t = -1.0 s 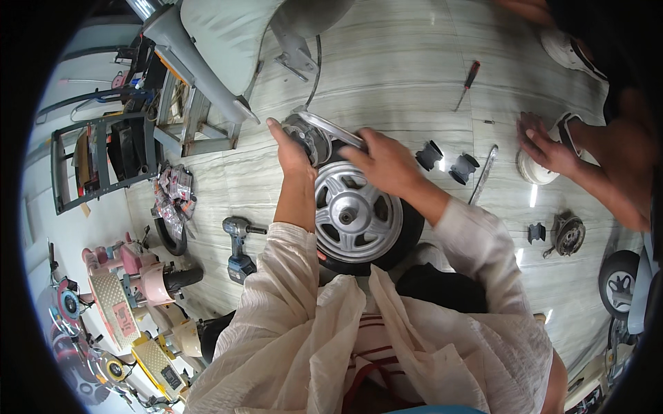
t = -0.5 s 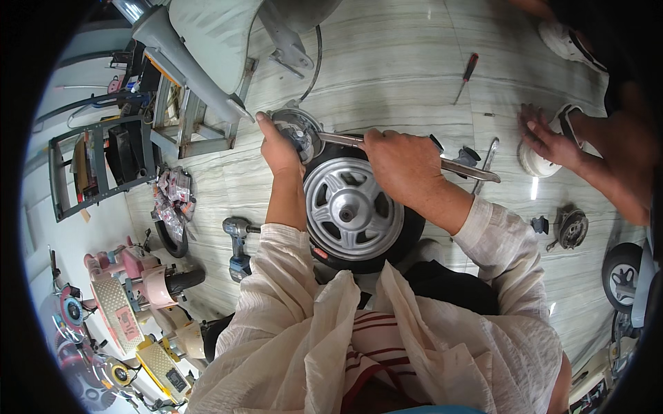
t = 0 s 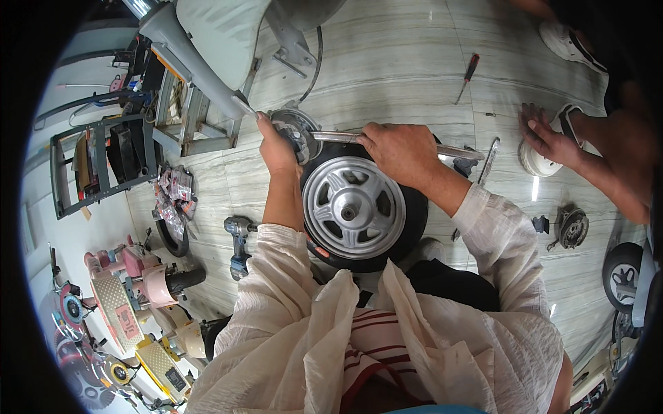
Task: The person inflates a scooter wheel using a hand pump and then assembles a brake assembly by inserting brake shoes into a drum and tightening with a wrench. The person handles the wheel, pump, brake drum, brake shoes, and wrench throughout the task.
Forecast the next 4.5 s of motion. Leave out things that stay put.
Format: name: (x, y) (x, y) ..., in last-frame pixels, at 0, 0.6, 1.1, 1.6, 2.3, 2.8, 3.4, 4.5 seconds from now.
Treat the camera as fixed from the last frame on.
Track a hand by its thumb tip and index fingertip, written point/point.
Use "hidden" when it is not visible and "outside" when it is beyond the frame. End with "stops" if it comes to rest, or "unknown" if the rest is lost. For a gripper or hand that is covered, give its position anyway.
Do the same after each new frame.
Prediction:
round metal drum brake assembly: (293, 136) (330, 127) (341, 124) (357, 115) (371, 116) (366, 114) (373, 102) (363, 97)
long flat steel tire lever: (398, 144) (358, 125) (383, 116) (402, 104) (423, 117) (416, 114) (420, 98) (441, 163)
left hand: (256, 112)/(278, 117) (288, 119)/(322, 115) (303, 124)/(326, 163) (344, 81)/(320, 79) (343, 87)/(356, 84) (352, 77)/(352, 87) (372, 147)/(389, 64) (365, 132)/(390, 74)
right hand: (361, 141)/(377, 141) (333, 146)/(360, 132) (351, 118)/(350, 109) (373, 88)/(368, 100) (392, 116)/(395, 124) (389, 104)/(393, 126) (388, 75)/(392, 102) (433, 157)/(433, 167)

